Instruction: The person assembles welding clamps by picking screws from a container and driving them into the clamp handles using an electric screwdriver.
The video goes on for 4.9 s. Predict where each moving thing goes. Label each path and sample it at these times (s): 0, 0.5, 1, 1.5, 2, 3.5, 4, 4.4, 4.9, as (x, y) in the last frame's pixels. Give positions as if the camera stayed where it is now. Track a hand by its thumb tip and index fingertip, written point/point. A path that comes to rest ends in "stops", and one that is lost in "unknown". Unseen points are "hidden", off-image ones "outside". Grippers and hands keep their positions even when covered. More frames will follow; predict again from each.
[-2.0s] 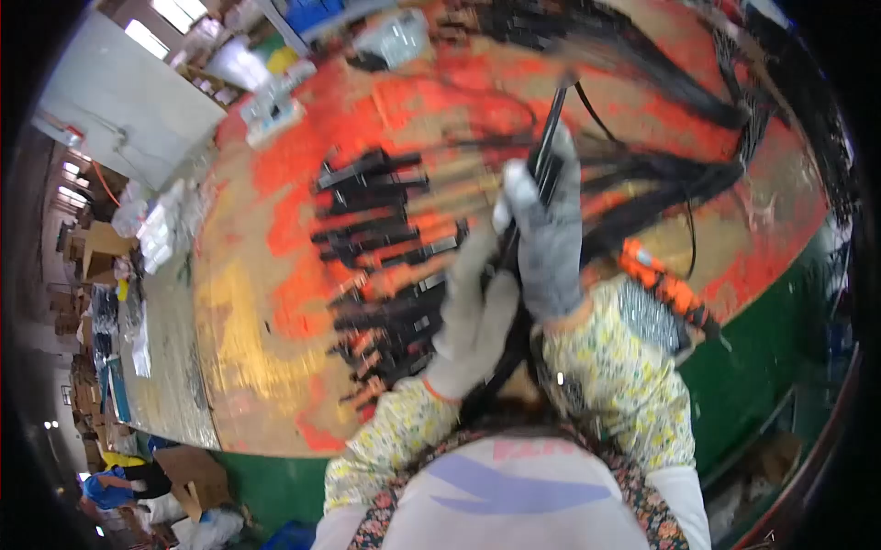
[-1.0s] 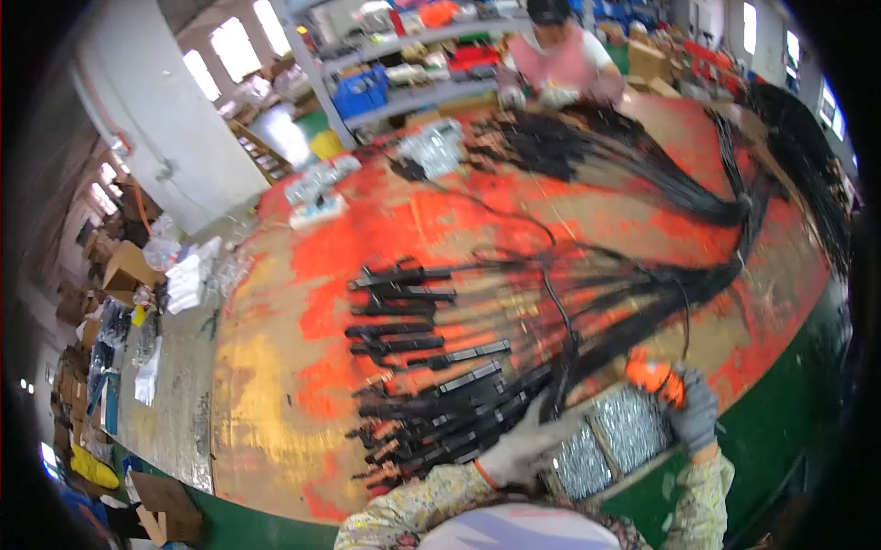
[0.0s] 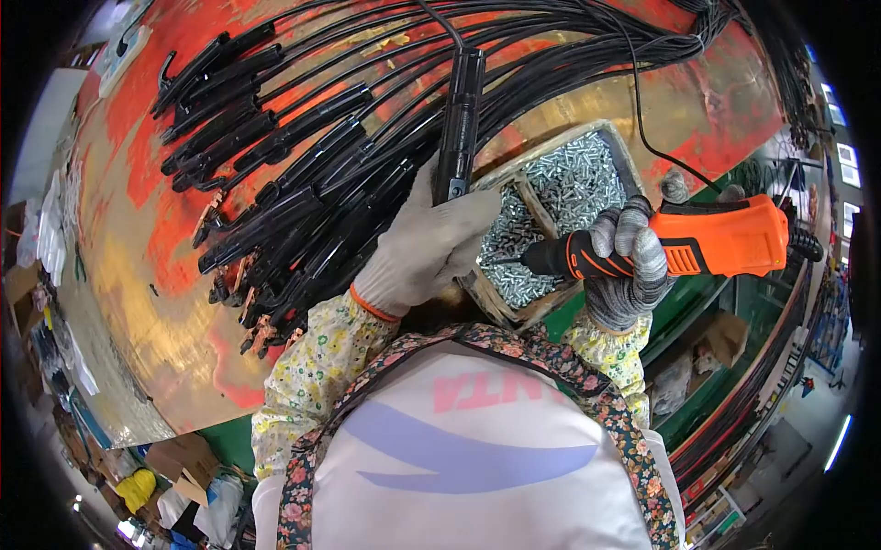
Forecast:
orange electric screwdriver: (668, 243) (694, 238) (711, 235) (684, 212) (681, 287) (723, 400) (712, 400) (723, 390) (736, 379)
black welding clamp: (456, 154) (454, 152) (452, 147) (449, 148) (445, 149) (488, 198) (492, 190) (507, 174) (499, 164)
small silver screw: hidden hidden (502, 243) (454, 232) (413, 261) hidden hidden hidden hidden
left hand: (494, 202)/(475, 190) (498, 207)/(458, 161) (430, 159)/(466, 194) (390, 160)/(466, 161) (407, 160)/(463, 166) (470, 175)/(481, 231) (479, 166)/(484, 217) (492, 174)/(494, 233) (494, 183)/(498, 240)
right hand: (643, 234)/(666, 172) (711, 231)/(719, 176) (761, 235)/(759, 179) (712, 197)/(712, 140) (636, 242)/(709, 147) (729, 415)/(739, 406) (725, 413)/(731, 405) (738, 408)/(762, 378) (758, 400)/(779, 356)

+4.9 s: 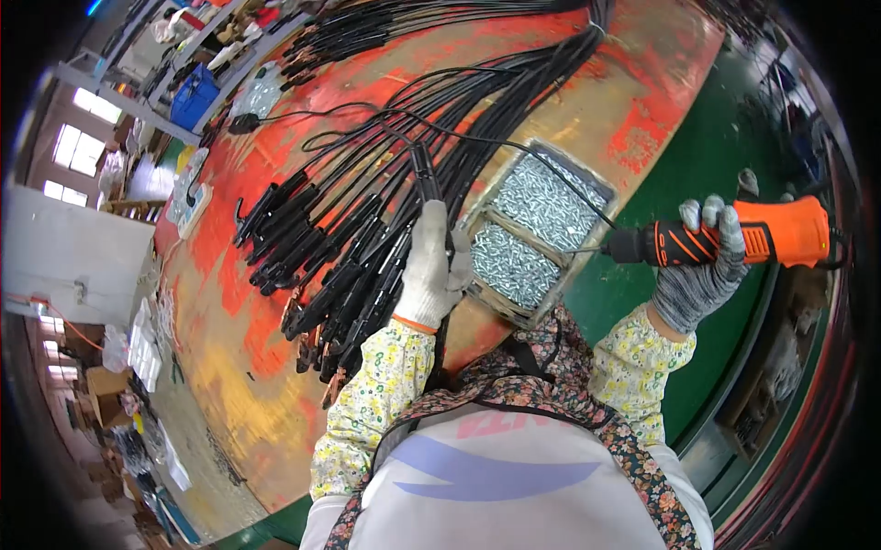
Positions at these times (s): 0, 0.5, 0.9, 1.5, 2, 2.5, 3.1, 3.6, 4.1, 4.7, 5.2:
orange electric screwdriver: (723, 238) (684, 181) (679, 185) (676, 183) (680, 191) (684, 193) (704, 218) (698, 216) (630, 155) (593, 145) (614, 135)
black welding clamp: (429, 192) (416, 198) (412, 199) (412, 194) (414, 195) (418, 195) (425, 205) stops
left hand: (429, 202)/(457, 238) (430, 209)/(445, 233) (425, 211)/(439, 219) (428, 211)/(441, 221) (430, 212)/(442, 220) (442, 210)/(449, 228) (461, 218)/(455, 222) (458, 220)/(453, 230) (457, 224)/(445, 217) stops
right hand: (728, 221)/(738, 179) (684, 181)/(670, 144) (668, 167)/(662, 144) (669, 171)/(671, 145) (678, 182)/(687, 157) (683, 177)/(699, 147) (701, 198)/(717, 160) (692, 198)/(711, 166) (618, 139)/(640, 107) (581, 137)/(596, 103) (618, 120)/(622, 87)

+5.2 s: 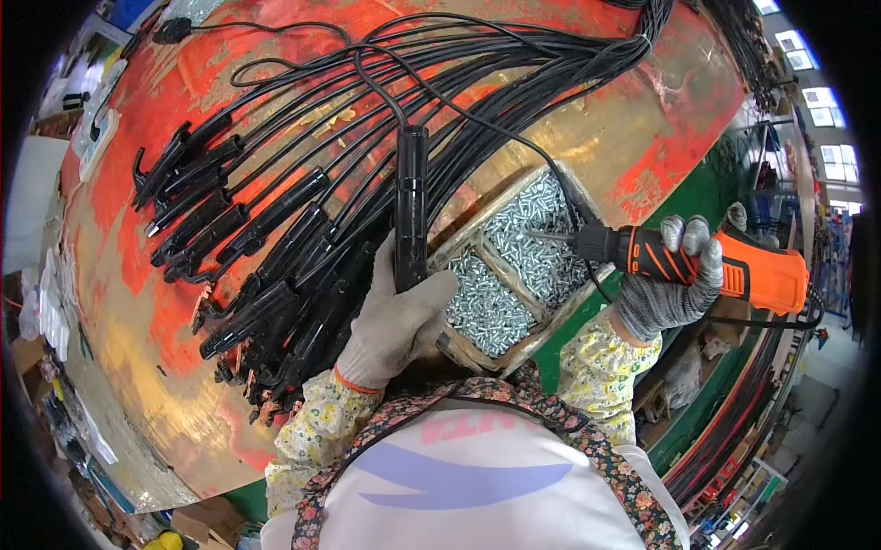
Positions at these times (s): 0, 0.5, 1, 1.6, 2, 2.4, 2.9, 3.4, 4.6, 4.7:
orange electric screwdriver: (695, 261) (696, 263) (641, 248) (637, 262) (588, 317) (567, 272) (591, 282) hidden (518, 273) (518, 273)
black welding clamp: (410, 227) (425, 217) (434, 214) (433, 213) (442, 214) (444, 217) (439, 215) (173, 223) (190, 173) (190, 173)
black welding clamp: hidden (252, 316) (252, 316) (252, 316) (252, 316) (252, 316) (252, 316) (252, 316) (194, 363) (243, 377)
small silver screw: (530, 234) (457, 265) (416, 279) (412, 278) (371, 300) (371, 292) hidden hidden hidden hidden
left hand: (453, 279)/(419, 247) (457, 295)/(429, 247) (447, 297)/(411, 238) (452, 295)/(423, 244) (449, 290)/(417, 245) (446, 284)/(422, 250) (447, 291)/(420, 251) (153, 293)/(127, 257) (170, 404)/(156, 393) (202, 443)/(184, 427)
right hand: (713, 257)/(730, 210) (741, 265)/(749, 197) (682, 239)/(681, 155) (671, 260)/(679, 178) (602, 318)/(591, 267) (565, 279)/(562, 219) (528, 253)/(554, 164) (784, 201)/(778, 194) (372, 375)/(348, 297) (349, 250)/(306, 230)

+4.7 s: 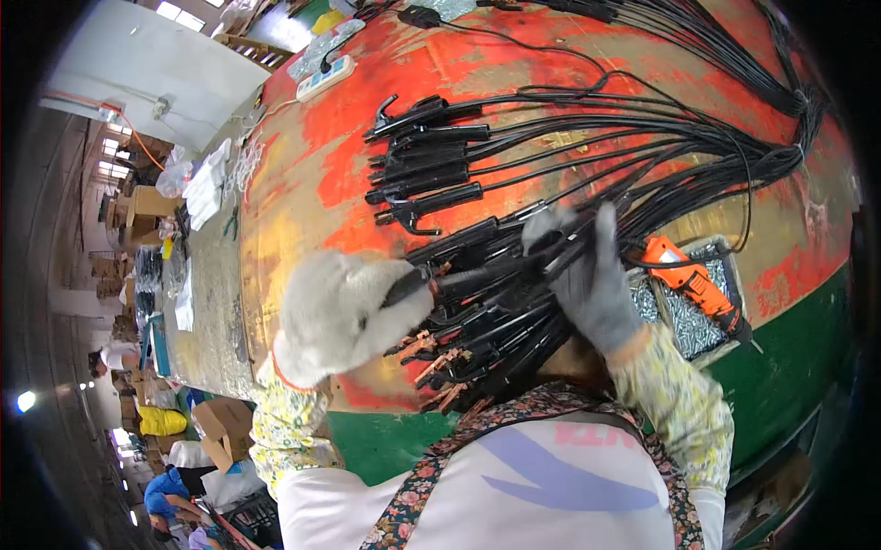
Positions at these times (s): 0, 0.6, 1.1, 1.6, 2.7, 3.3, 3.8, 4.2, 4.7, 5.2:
orange electric screwdriver: (694, 286) (694, 286) (694, 286) (694, 286) (770, 318) (725, 335) (758, 335) (744, 308) (714, 309) (705, 299)
black welding clamp: (475, 279) (592, 238) (605, 219) (619, 207) (612, 244) stops
small silver screw: hidden hidden hidden hidden hidden hidden (641, 337) (614, 311) (615, 299) hidden
left hand: (416, 303)/(406, 284) (561, 236)/(566, 195) (577, 216)/(561, 161) (625, 260)/(607, 191) (641, 287)/(622, 260) (640, 291)/(614, 258) (634, 266)/(610, 249) (581, 238)/(618, 255) (591, 243)/(623, 271) (604, 249)/(622, 276)
right hand: (597, 226)/(566, 203) (615, 131)/(599, 128) (608, 114)/(606, 121) (634, 123)/(645, 102) (794, 344)/(803, 278) (715, 341)/(747, 295) (793, 340)/(810, 296) (792, 312)/(800, 276) (754, 333)/(781, 273) (717, 331)/(713, 312)

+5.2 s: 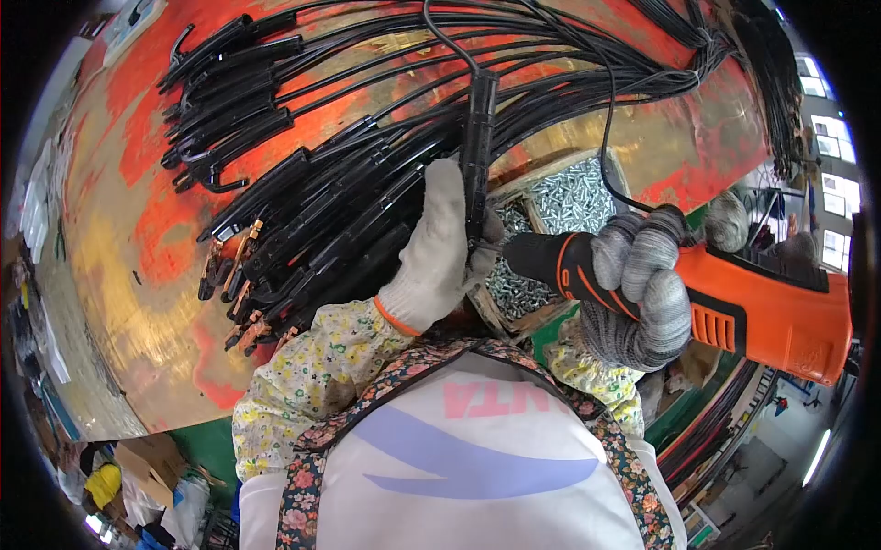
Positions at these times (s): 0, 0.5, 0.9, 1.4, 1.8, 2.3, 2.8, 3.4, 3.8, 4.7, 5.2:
orange electric screwdriver: (681, 291) (745, 242) (712, 245) (716, 262) (716, 265) (716, 243) (730, 255) (694, 218) (657, 190) (690, 207) (694, 231)
black welding clamp: (476, 165) (518, 150) (527, 144) (520, 145) (524, 147) (526, 146) (502, 155) (480, 157) (475, 151) (480, 153) (473, 157)
small silver screw: hidden hidden hidden hidden hidden hidden (593, 209) (502, 221) (473, 206) (502, 195) (476, 202)
left hand: (460, 171)/(487, 202) (454, 166)/(492, 238) (473, 179)/(491, 230) (502, 192)/(484, 194) (515, 220)/(490, 191) (519, 216)/(488, 191) (517, 221)/(460, 179) (513, 234)/(480, 183) (512, 226)/(485, 194) (494, 200)/(485, 203) (514, 223)/(478, 190)
right hand: (665, 306)/(661, 281) (752, 245)/(753, 230) (711, 229)/(728, 206) (718, 250)/(736, 226) (719, 254)/(739, 234) (711, 226)/(731, 208) (742, 249)/(742, 236) (733, 210)/(728, 177) (694, 173)/(688, 149) (729, 200)/(720, 182) (726, 230)/(735, 163)

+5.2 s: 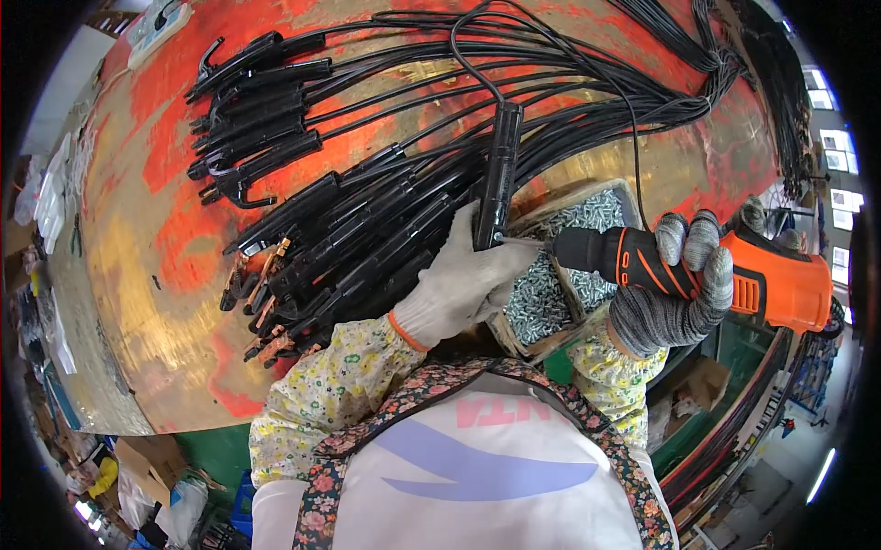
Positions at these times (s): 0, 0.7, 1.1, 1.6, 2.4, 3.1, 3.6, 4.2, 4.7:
orange electric screwdriver: (695, 269) (699, 251) (687, 243) (696, 246) (622, 200) (620, 208) stops
black welding clamp: (497, 192) (505, 197) (505, 199) (504, 199) (246, 91) (260, 87) stops
black welding clamp: hidden hidden hidden (286, 218) (286, 218) (286, 218) (308, 244) (417, 202) (444, 170)
left hand: (533, 255)/(499, 221) (531, 252)/(490, 213) (531, 252)/(488, 217) (532, 249)/(494, 221) (207, 145)/(213, 104) (243, 304)/(233, 304) (243, 413)/(236, 410) (336, 301)/(328, 237) (401, 229)/(389, 172)
right hand: (725, 267)/(738, 203) (692, 213)/(690, 176) (686, 224)/(688, 179) (661, 214)/(684, 155) (625, 234)/(637, 188) (550, 266)/(557, 221) (414, 116)/(354, 46) (500, 59)/(452, 32) (476, 22)/(466, 20)

